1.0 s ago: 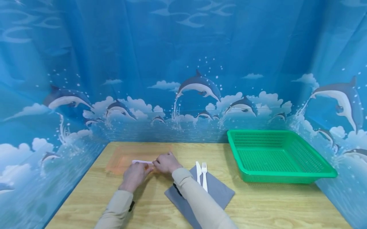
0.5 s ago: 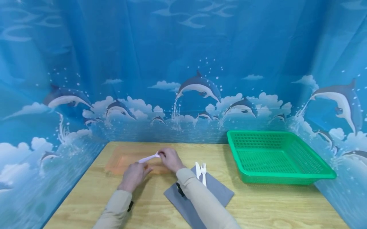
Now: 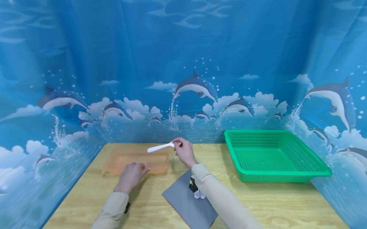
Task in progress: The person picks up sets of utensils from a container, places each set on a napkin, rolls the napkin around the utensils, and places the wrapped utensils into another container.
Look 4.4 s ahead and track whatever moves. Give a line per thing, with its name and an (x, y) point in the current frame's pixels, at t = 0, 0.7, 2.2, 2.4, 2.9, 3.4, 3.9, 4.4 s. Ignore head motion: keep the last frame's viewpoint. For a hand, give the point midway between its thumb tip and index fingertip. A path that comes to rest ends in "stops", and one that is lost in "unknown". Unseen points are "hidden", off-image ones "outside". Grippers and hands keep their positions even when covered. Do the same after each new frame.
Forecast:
white plastic spoon: (162, 147) (177, 153) (189, 175) (190, 175) (191, 178) stops
left hand: (145, 171) (146, 168) (178, 196) stops
right hand: (173, 142) (187, 144) (186, 157) (186, 159) (188, 163) (190, 165) stops

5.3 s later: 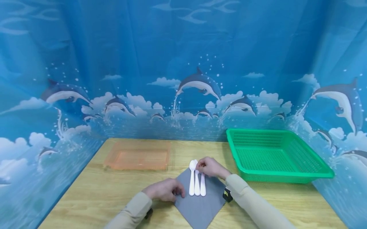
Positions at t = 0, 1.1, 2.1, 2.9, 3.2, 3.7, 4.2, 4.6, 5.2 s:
gray cloth napkin: (198, 197) (198, 197) (198, 198) (197, 192) (196, 185) stops
white plastic knife: (197, 179) (197, 164) stops
left hand: (179, 201) (179, 208) (179, 199) (183, 201) (181, 189) (184, 182) stops
right hand: (197, 171) (211, 198) (213, 209) (209, 195) (210, 189) (209, 183) (207, 182) (205, 180) (205, 178)

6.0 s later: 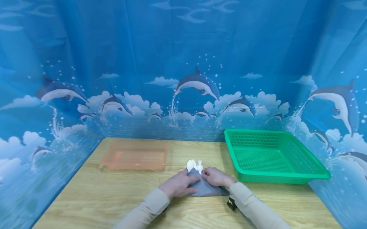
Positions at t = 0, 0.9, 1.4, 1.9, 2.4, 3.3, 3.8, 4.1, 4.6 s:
right hand: (202, 178) (202, 179) (203, 179) (203, 180) (203, 188) (203, 188) (203, 189) (204, 188) (199, 177)

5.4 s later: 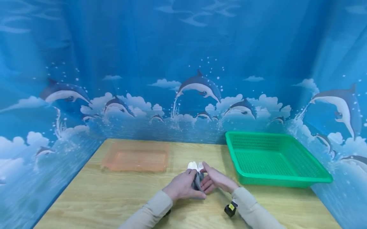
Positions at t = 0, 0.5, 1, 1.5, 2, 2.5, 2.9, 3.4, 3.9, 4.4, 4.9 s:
left hand: (200, 183) (194, 183) (189, 188) (188, 190) (192, 189) (189, 194) stops
right hand: (200, 168) (198, 186) (198, 192) (201, 194) (193, 186) (191, 186) (190, 186) (189, 185) (190, 184) (192, 187) (190, 185)

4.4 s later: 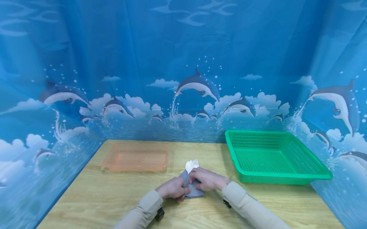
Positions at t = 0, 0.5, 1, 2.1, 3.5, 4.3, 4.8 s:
left hand: (187, 195) (187, 195) (186, 195) (179, 195) stops
right hand: (192, 186) (190, 184) (189, 184) (185, 183) (185, 188) (185, 191) (186, 194)

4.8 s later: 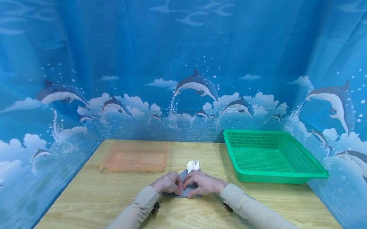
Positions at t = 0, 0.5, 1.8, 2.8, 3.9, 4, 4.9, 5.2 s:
gray cloth napkin: (185, 183) (183, 184) (183, 183) (185, 184) (191, 185) stops
left hand: (180, 194) (176, 189) (179, 187) (183, 187) (188, 184) (189, 183) (192, 181) (193, 180)
right hand: (184, 193) (185, 194) (184, 194) (185, 191) (187, 187) (187, 187) stops

